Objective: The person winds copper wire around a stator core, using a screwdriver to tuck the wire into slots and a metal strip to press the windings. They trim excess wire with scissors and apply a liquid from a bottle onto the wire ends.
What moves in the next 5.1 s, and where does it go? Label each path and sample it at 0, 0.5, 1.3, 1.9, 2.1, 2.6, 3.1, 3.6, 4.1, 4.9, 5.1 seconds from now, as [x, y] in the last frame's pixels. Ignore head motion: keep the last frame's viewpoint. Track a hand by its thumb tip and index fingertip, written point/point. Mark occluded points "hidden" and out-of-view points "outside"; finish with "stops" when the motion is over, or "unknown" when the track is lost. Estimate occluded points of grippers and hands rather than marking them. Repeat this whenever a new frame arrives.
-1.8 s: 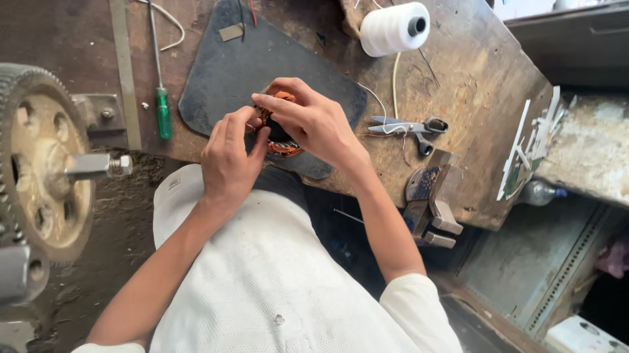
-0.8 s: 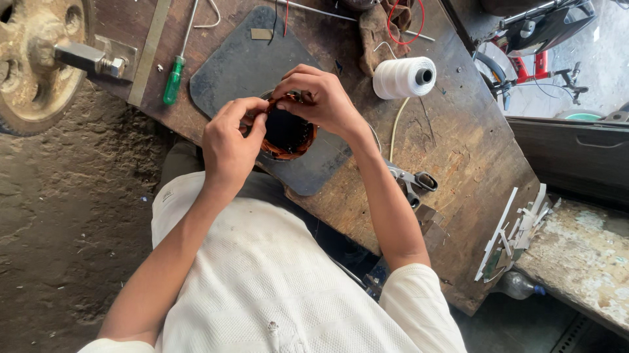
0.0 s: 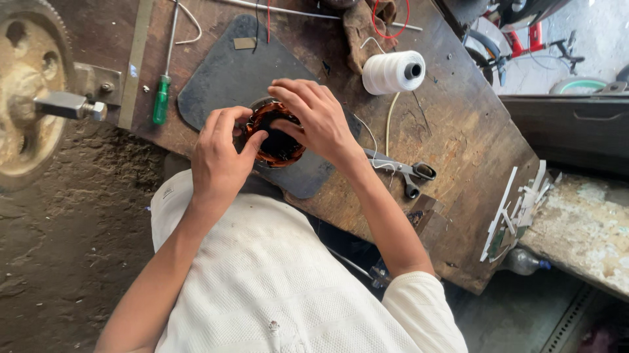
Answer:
copper-wound stator core: [274, 132] [270, 147] [273, 147] [279, 133] [273, 139] [268, 144] [275, 141] [275, 147] [287, 151] [280, 149] [279, 149]
left hand: [261, 132]/[248, 112] [255, 144]/[245, 133] [273, 132]/[283, 110] [282, 120]/[291, 96] [272, 122]/[282, 103] [277, 128]/[283, 119] [279, 128]/[292, 107] [261, 155]/[242, 92] [285, 142]/[303, 118] [284, 129]/[294, 119] [283, 133]/[291, 122]
right hand: [272, 121]/[272, 92] [263, 131]/[254, 108] [288, 137]/[301, 119] [291, 146]/[317, 136] [287, 132]/[301, 120] [289, 138]/[298, 126] [279, 148]/[323, 136] [294, 151]/[308, 130] [297, 143]/[310, 127] [296, 135]/[301, 126] [291, 144]/[315, 130]

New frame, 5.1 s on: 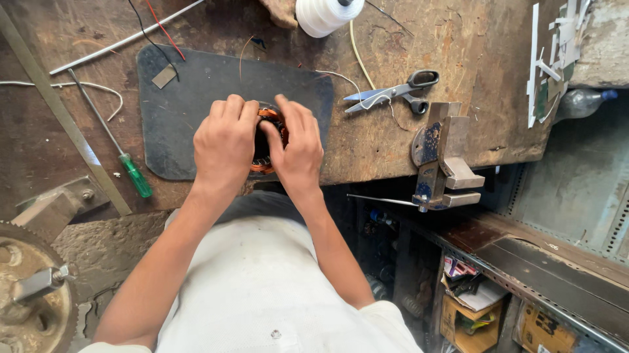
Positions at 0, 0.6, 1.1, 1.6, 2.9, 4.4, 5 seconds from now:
copper-wound stator core: [259, 139] [257, 136] [258, 138] [254, 139] [246, 137] stops
left hand: [254, 121]/[254, 107] [253, 121]/[254, 89] [260, 113]/[264, 100] [263, 118]/[262, 106] [249, 119]/[255, 106] [260, 284]/[259, 275] [282, 198]/[286, 188]
right hand: [268, 127]/[282, 101] [272, 117]/[273, 97] [272, 116]/[276, 102] [289, 117]/[294, 98] [267, 126]/[275, 107] [262, 184]/[262, 203] [355, 243]/[353, 245]

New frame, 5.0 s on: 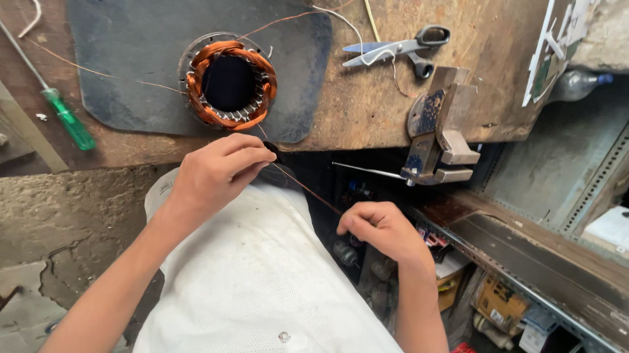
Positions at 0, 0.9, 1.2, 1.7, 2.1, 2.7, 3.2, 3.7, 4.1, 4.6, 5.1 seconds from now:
left hand: [265, 164]/[271, 153] [266, 183]/[269, 172] [259, 191]/[261, 178] [253, 198]/[268, 187] [266, 276]/[280, 267] [167, 96]/[171, 89] [80, 237]/[80, 235] [237, 157]/[228, 128] [162, 248]/[186, 219] [133, 253]/[145, 232] [211, 177]/[227, 123]
right hand: [342, 217]/[339, 219] [292, 182]/[294, 173] [269, 190]/[276, 181] [371, 221]/[373, 216] [241, 145]/[249, 141] [358, 228]/[360, 228] [264, 43]/[246, 6] [356, 217]/[352, 212] [461, 211]/[466, 207] [267, 140]/[283, 141] [395, 165]/[399, 165]

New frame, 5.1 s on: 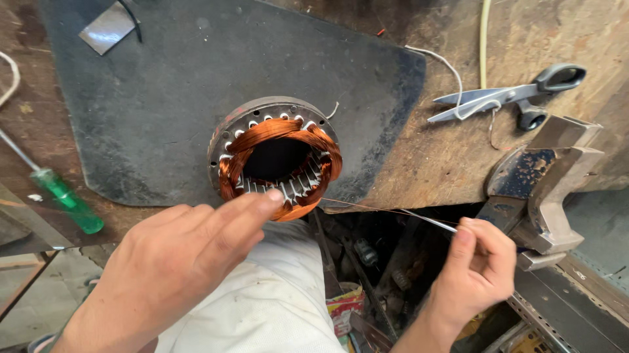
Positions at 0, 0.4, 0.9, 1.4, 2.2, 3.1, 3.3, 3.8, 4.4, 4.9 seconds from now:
copper-wound stator core: [275, 160] [275, 160] [275, 160] [284, 132] [270, 131] stops
long flexible grey-brown strip: [22, 218] [22, 218] [22, 218] [22, 218] [22, 218] [22, 218] outside outside [219, 148] [256, 124]
left hand: [242, 239]/[268, 185] [255, 242]/[280, 185] [258, 141]/[235, 91] [288, 69]/[303, 24] [214, 183]/[212, 147] outside [75, 238]/[63, 223] [126, 200]/[127, 191] [287, 204]/[301, 184] [372, 184]/[381, 170]
right hand: [465, 225]/[470, 226] [304, 260]/[325, 219] [364, 164]/[383, 144] [313, 81]/[334, 44] [457, 19]/outside outside outside [220, 192]/[209, 177] [313, 241]/[307, 237] [519, 115]/[532, 101]

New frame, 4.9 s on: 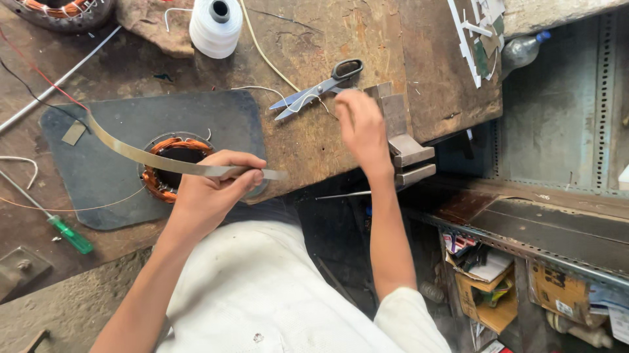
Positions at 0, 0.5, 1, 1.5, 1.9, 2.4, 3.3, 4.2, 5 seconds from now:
long flexible grey-brown strip: [165, 164] [170, 150] [140, 153] [228, 141] [241, 163] [266, 198] [200, 167] [198, 138] [304, 140]
grey-handled scissors: [320, 88] [320, 89] [460, 119] [308, 222] [302, 255] [308, 117] [273, 108] stops
left hand: [256, 174]/[260, 165] [273, 158]/[275, 149] [254, 152]/[253, 141] [316, 179]/[322, 168] [314, 230]/[320, 222] [275, 269]/[278, 250] [169, 189]/[128, 158] [180, 175]/[147, 164] [147, 221]/[137, 216]
right hand: [340, 105]/[340, 95] [352, 85]/[340, 72] [409, 159]/[417, 153] [267, 282]/[276, 251] [259, 285]/[274, 267] [308, 155]/[321, 135] [244, 155]/[233, 146] [208, 131]/[192, 127] [264, 149]/[261, 143]

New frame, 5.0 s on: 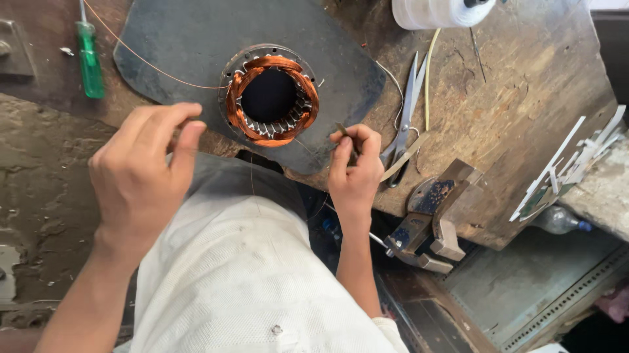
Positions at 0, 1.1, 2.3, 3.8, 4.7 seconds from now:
copper-wound stator core: [270, 96] [281, 103] [281, 107] [283, 116] [265, 106]
long flexible grey-brown strip: [393, 169] [299, 191] [370, 199] [354, 142] [294, 79]
left hand: [198, 123]/[191, 108] [260, 98]/[250, 41] [285, 145]/[306, 128] [278, 106]/[300, 57] [273, 77]/[281, 69]
right hand: [346, 139]/[349, 132] [325, 141]/[322, 133] [325, 134]/[331, 120] [273, 204]/[281, 183] [307, 87]/[294, 66]

